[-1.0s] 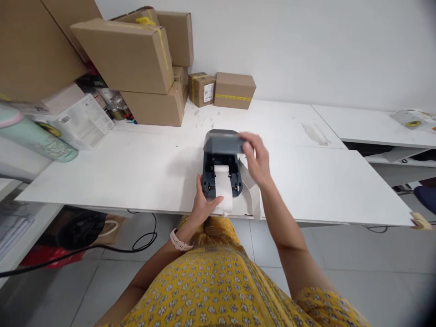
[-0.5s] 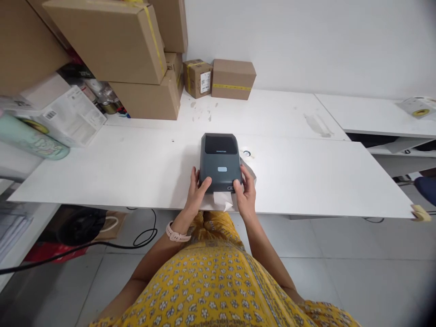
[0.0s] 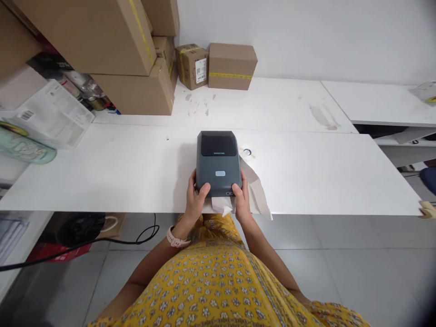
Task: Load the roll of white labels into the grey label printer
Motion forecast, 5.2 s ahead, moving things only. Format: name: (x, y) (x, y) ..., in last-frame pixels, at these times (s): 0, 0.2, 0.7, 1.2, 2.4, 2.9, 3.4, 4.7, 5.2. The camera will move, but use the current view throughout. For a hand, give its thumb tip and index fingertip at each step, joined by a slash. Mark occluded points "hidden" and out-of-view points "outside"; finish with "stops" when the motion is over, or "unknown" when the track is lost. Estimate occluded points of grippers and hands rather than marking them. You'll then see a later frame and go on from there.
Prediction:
grey label printer: (219, 165) (218, 165) (219, 165) (217, 166) (216, 160) (220, 158) (220, 159) (218, 149) (217, 147)
small white paper roll: (216, 169) (216, 169) (216, 169) (216, 169) (216, 169) (215, 168) (216, 170) (388, 192) (280, 171)
left hand: (208, 182)/(198, 169) (207, 182)/(199, 169) (222, 200)/(216, 216) (223, 203)/(216, 216) (203, 166)/(196, 152) (205, 166)/(196, 152) (199, 166)/(194, 147) stops
right hand: (234, 184)/(239, 170) (234, 183)/(240, 169) (234, 184)/(239, 169) (228, 187)/(231, 172) (238, 110)/(258, 66) (212, 165)/(208, 163) (215, 167)/(205, 161) (377, 172)/(360, 136) (267, 167)/(272, 152)

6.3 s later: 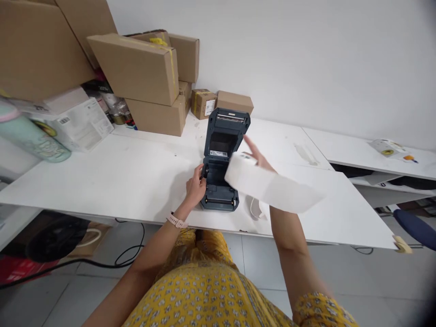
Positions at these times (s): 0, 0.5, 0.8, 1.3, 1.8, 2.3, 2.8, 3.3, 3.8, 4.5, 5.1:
grey label printer: (222, 166) (222, 163) (222, 163) (222, 162) (223, 164) (223, 176) (221, 181) (221, 180) (222, 180) (220, 182) (220, 174)
large roll of white labels: (240, 171) (222, 178) stops
left hand: (203, 179)/(204, 165) (204, 180)/(203, 164) (204, 179)/(203, 164) (204, 178)/(202, 165) (216, 193)/(204, 177) (214, 204)/(201, 184) (212, 185)/(202, 176) (212, 187)/(206, 179) (213, 220)/(208, 229) (214, 219)/(205, 229) (218, 196)/(221, 186)
right hand: (231, 179)/(234, 140) (216, 185)/(203, 158) (213, 184)/(208, 164) (211, 212)/(209, 196) (243, 182)/(236, 170) (262, 143)/(241, 134) (232, 191)/(242, 179) (232, 192)/(239, 180) (235, 198)/(232, 185) (231, 197)/(225, 190) (221, 188)/(220, 191)

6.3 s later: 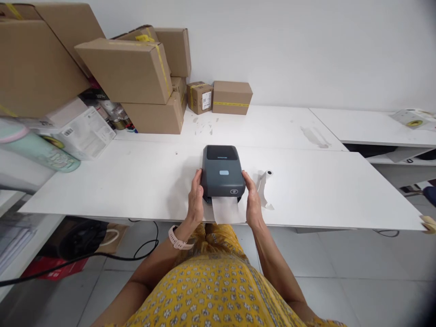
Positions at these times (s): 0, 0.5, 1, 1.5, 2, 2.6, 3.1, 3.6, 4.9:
grey label printer: (223, 173) (221, 160) stops
large roll of white labels: (220, 169) (220, 169) (219, 168) (233, 163) (251, 161) stops
small white paper roll: (268, 175) (268, 175) (268, 175) (268, 175) (268, 175) (268, 176) (220, 168) (218, 175) (218, 176)
left hand: (198, 185)/(200, 169) (206, 173)/(203, 158) (207, 175)/(203, 158) (206, 176)/(201, 156) (205, 176)/(201, 157) (205, 175)/(203, 156) (206, 176)/(202, 157) (206, 176)/(203, 157) (210, 173)/(205, 157)
right hand: (252, 189)/(244, 172) (242, 114)/(249, 99) (216, 166)/(212, 150) (237, 176)/(223, 141) (250, 165)/(248, 142) (267, 180)/(265, 169) (221, 170)/(214, 162) (215, 176)/(210, 171) (218, 200)/(210, 192)

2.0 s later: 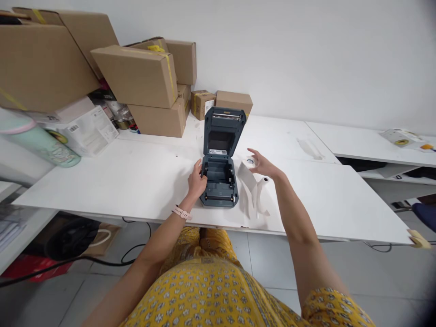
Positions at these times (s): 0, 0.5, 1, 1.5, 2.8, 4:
small white paper roll: (264, 183) (264, 181) (219, 171) (216, 178) stops
right hand: (248, 171)/(247, 149) (264, 185)/(262, 176) (219, 173)/(214, 165) (214, 178)/(209, 174) (215, 202)/(208, 194) (216, 206)/(211, 198)

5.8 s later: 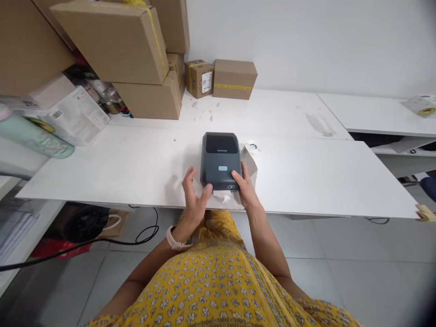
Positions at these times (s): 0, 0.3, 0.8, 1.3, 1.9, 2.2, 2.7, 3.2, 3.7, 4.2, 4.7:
grey label printer: (221, 163) (221, 162) (222, 161) (221, 162) (222, 162) (221, 162) (222, 161) (221, 151) (221, 144) stops
small white paper roll: hidden hidden hidden hidden hidden hidden hidden (220, 164) (220, 164) (219, 162) (282, 163)
left hand: (209, 185)/(197, 170) (212, 171)/(204, 161) (214, 172)/(204, 162) (204, 188)/(205, 190) (229, 194)/(222, 206) (219, 194)/(214, 207) (201, 170)/(201, 159) (207, 159)/(200, 148) (211, 161)/(203, 150) (208, 162)/(198, 147) (206, 162)/(198, 147)
right hand: (234, 170)/(243, 157) (233, 172)/(241, 160) (233, 173)/(241, 161) (235, 172)/(243, 162) (234, 171)/(246, 158) (223, 165)/(239, 145) (240, 165)/(243, 152) (251, 90)/(242, 86) (237, 128)/(228, 125) (220, 162)/(212, 164) (280, 171)/(270, 157)

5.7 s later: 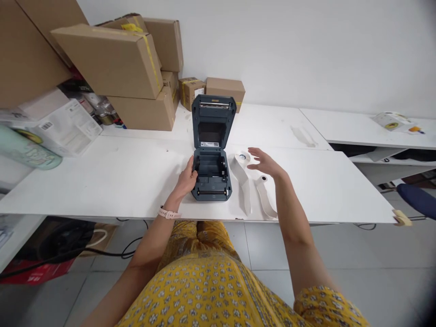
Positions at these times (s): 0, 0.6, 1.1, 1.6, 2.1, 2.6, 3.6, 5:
grey label printer: (212, 154) (212, 157) (213, 151) (211, 153) (212, 153) (212, 152) (212, 168) (212, 173)
large roll of white labels: (242, 161) (241, 153) (209, 165) (207, 167) (209, 167) (209, 168) (212, 188) hidden
left hand: (198, 170)/(194, 156) (196, 172)/(192, 157) (195, 172)/(191, 158) (195, 172)/(191, 157) (196, 171)/(193, 161) (198, 174)/(192, 166) (207, 199)/(193, 179) unknown
right hand: (248, 167)/(247, 150) (236, 145)/(234, 132) (204, 175)/(194, 151) (203, 193)/(198, 178) (204, 203)/(199, 189) (203, 206)/(199, 191) (232, 159)/(223, 154) (224, 182)/(230, 172)

